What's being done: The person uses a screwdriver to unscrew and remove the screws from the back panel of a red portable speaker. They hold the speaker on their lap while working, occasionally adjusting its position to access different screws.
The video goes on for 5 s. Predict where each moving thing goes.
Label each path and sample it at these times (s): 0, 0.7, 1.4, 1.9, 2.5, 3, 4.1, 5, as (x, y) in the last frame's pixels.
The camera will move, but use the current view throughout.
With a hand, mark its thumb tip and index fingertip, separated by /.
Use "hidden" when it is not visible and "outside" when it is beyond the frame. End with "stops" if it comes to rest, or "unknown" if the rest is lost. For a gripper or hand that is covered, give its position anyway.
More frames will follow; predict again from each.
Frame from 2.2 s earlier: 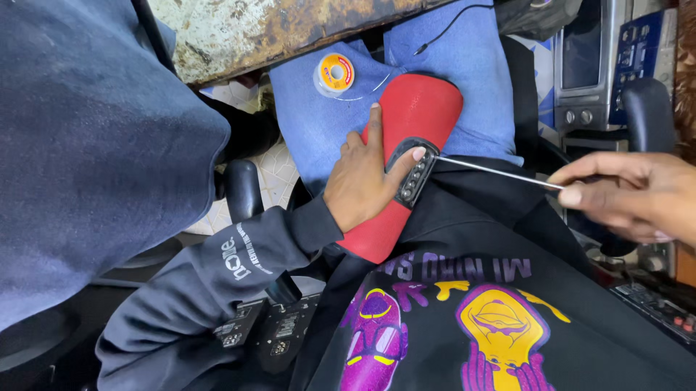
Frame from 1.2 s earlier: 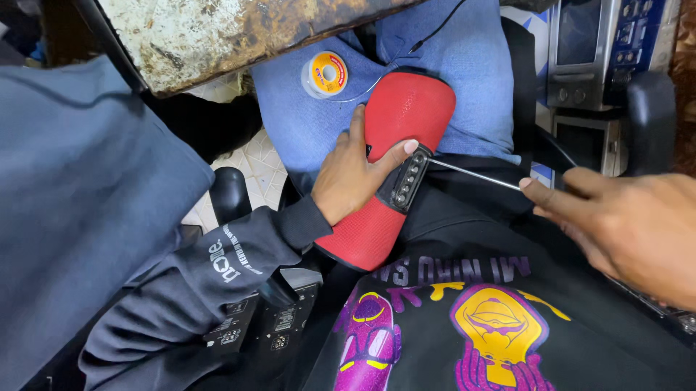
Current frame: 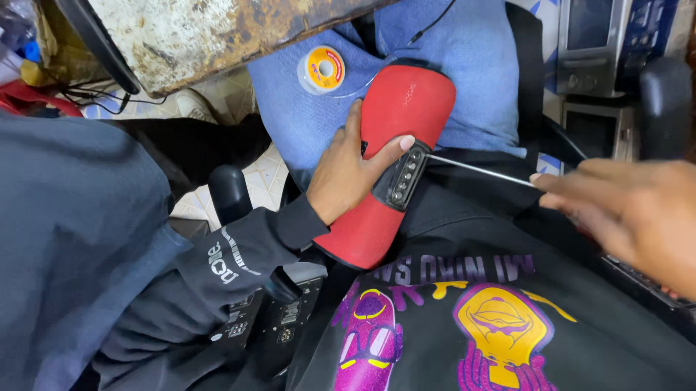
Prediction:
red portable speaker: (388, 166) (392, 167) (382, 168) (368, 151) (376, 131) (367, 124) (420, 125) (424, 140)
purple-handled screwdriver: (535, 185) (540, 183) (540, 196) (494, 176) (469, 136) (469, 136) hidden hidden
black USB cable: (440, 16) (440, 16) (440, 16) (440, 16) outside outside (617, 35) (560, 78)
left hand: (408, 147)/(360, 103) (410, 144)/(381, 104) (394, 142)/(379, 108) (331, 132)/(358, 94) (307, 94)/(352, 107) (302, 124)/(335, 132) (347, 128)/(377, 132) (404, 98)/(444, 99)
right hand: (557, 213)/(535, 193) (560, 202)/(545, 183) (550, 191)/(525, 200) (517, 185)/(507, 178) (456, 47)/(443, 9) (457, 50)/(456, 47) (462, 122)/(458, 113) (447, 117)/(447, 117)

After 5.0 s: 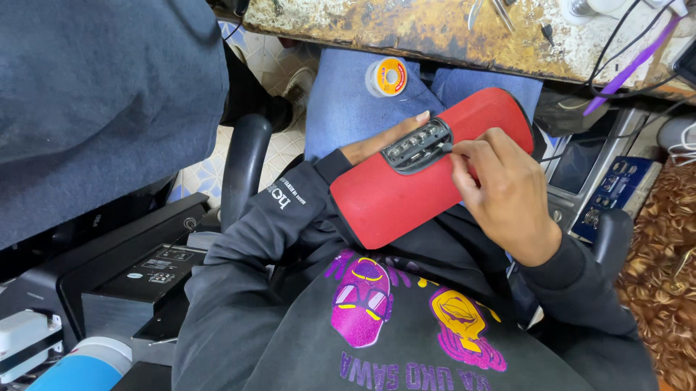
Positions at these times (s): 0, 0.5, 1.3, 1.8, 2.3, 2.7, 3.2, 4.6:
black USB cable: (549, 159) (538, 158) (530, 149) (524, 149) (462, 169) (541, 170) stops
left hand: (432, 130)/(457, 149) (430, 126)/(454, 143) (432, 127)/(451, 150) (433, 126)/(451, 148) (428, 122)/(447, 157) (429, 133)/(447, 172) (429, 134)/(449, 165) (431, 134)/(455, 174)
right hand: (457, 157)/(458, 156) (454, 157)/(455, 157) (453, 157)/(453, 156) (453, 156)/(451, 156) (445, 176)/(455, 160) (451, 212)/(460, 167) (440, 236)/(427, 174) (429, 233)/(438, 189)

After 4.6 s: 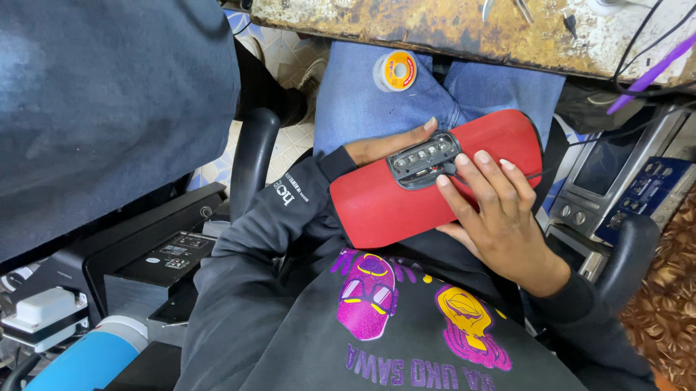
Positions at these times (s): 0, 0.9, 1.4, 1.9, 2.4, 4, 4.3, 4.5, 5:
red portable speaker: (433, 180) (436, 183) (438, 181) (436, 175) (429, 168) (460, 168) (455, 159) (468, 161) (445, 146)
purple-handled screwdriver: hidden hidden hidden hidden hidden (589, 203) (444, 136) (428, 143) (311, 121)
left hand: (437, 127)/(461, 170) (447, 131)/(472, 173) (462, 144)/(482, 148) (463, 138)/(484, 154) (425, 130)/(405, 155) (404, 229)/(415, 163) (387, 185)/(378, 167) (412, 153)/(438, 137) (327, 118)/(327, 107)
right hand: (433, 229)/(442, 184) (439, 235)/(446, 192) (443, 231)/(452, 196) (439, 224)/(448, 191) (453, 231)/(474, 216) (660, 155)/(666, 163) (480, 166)/(510, 151) (453, 184)/(478, 162) (459, 166)/(470, 139)

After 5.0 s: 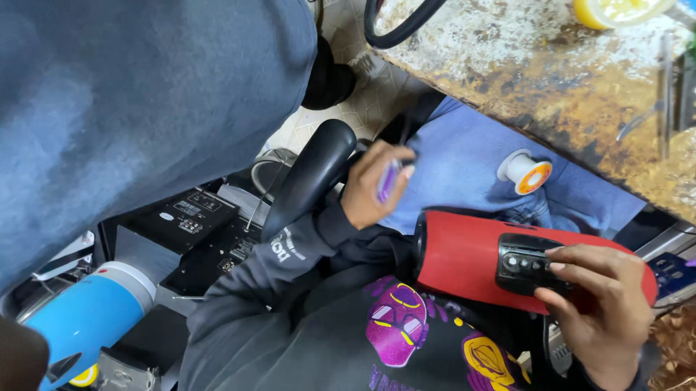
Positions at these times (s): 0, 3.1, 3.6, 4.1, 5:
red portable speaker: (531, 266) hidden hidden (590, 257) (529, 228)
purple-handled screwdriver: (391, 172) (414, 53) (414, 55) (415, 69) (417, 116)
left hand: (411, 177)/(412, 161) (416, 54)/(416, 50) (419, 60)/(420, 55) (406, 55)/(402, 53) (410, 128)/(409, 119)

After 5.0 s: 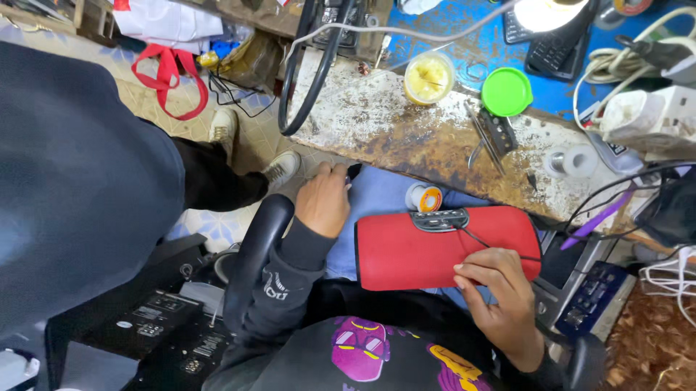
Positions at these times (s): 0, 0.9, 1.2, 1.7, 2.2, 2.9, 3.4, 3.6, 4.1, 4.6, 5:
purple-handled screwdriver: (348, 182) (540, 255) (530, 246) (537, 239) (550, 256) (583, 297) (587, 297) (589, 301) (583, 310) (599, 378) outside
left hand: (344, 192)/(342, 186) (403, 122)/(419, 87) (360, 63)/(375, 26) (365, 44)/(370, 33) (354, 28)/(363, 10) (357, 19)/(350, 13) (359, 25)/(356, 30) (360, 27)/(362, 27) (404, 45)/(413, 40) (499, 215)/(489, 223) (501, 326)/(478, 323)
right hand: (460, 280)/(459, 277) (530, 279)/(541, 274) (525, 267)/(529, 265) (530, 260)/(538, 258) (540, 275)/(541, 270) (569, 314)/(567, 303) (570, 310)/(571, 305) (570, 313)/(572, 309) (563, 321)/(569, 316) outside/(570, 373) outside

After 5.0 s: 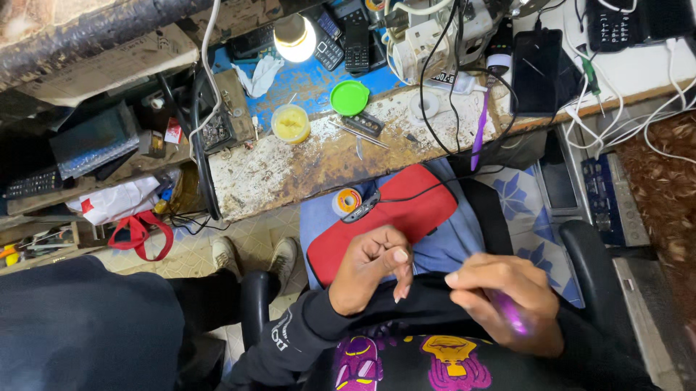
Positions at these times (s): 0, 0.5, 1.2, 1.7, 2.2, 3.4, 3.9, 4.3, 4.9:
red portable speaker: (383, 219) (383, 219) (383, 227) (403, 253) (410, 256) stops
purple-handled screwdriver: (502, 306) (446, 298) (473, 236) (456, 250) (424, 278) (398, 281) (403, 275) (497, 282) (429, 277)
left hand: (409, 259)/(401, 269) (403, 260)/(396, 277) (344, 213)/(344, 209) (373, 266)/(368, 249) (375, 269)/(373, 243) (390, 274)/(380, 253) (383, 274)/(381, 247) (379, 272)/(380, 248) (387, 276)/(382, 247)
right hand: (455, 300)/(454, 286) (410, 278)/(412, 270) (455, 225)/(453, 219) (425, 248)/(429, 246) (404, 279)/(400, 276) (395, 280)/(386, 273) (390, 293)/(386, 268) (507, 288)/(560, 319) (494, 321)/(483, 302)

